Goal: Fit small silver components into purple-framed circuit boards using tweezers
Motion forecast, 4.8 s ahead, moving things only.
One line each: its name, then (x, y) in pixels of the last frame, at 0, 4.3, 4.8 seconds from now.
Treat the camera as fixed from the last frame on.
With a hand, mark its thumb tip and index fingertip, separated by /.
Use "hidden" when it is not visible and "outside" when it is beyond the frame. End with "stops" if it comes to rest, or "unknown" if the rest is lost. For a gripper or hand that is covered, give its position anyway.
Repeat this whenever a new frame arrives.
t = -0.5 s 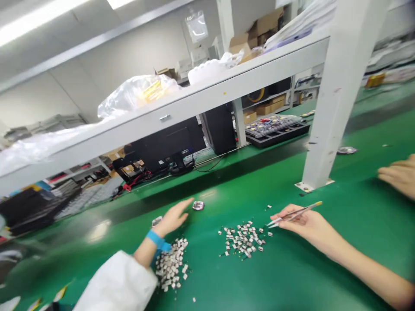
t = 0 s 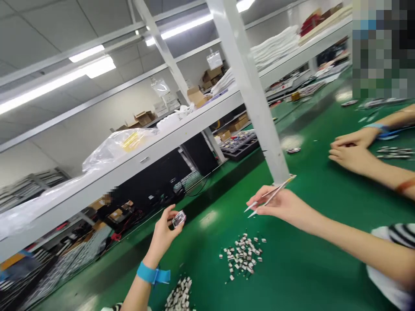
purple-framed circuit board: (179, 219) (190, 259) (191, 259)
left hand: (182, 223)/(176, 206) (211, 273)/(196, 264) (210, 275)/(196, 267)

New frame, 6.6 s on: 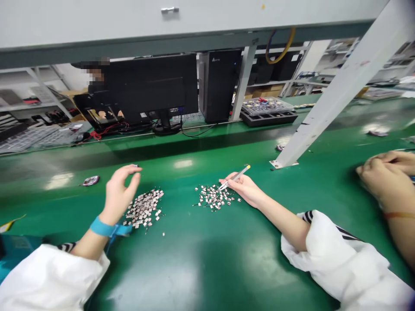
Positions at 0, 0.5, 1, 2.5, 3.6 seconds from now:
purple-framed circuit board: (134, 166) (125, 171) stops
metal tweezers with white tips: (234, 178) (242, 177) (249, 173) stops
left hand: (140, 174)/(141, 171) (223, 217)/(210, 186) (235, 212)/(224, 180) (162, 214)/(168, 202) (148, 225)/(149, 192)
right hand: (228, 180)/(228, 179) (233, 173)/(233, 175) (242, 165)/(242, 171) (247, 170)/(244, 171) (244, 170)/(243, 171)

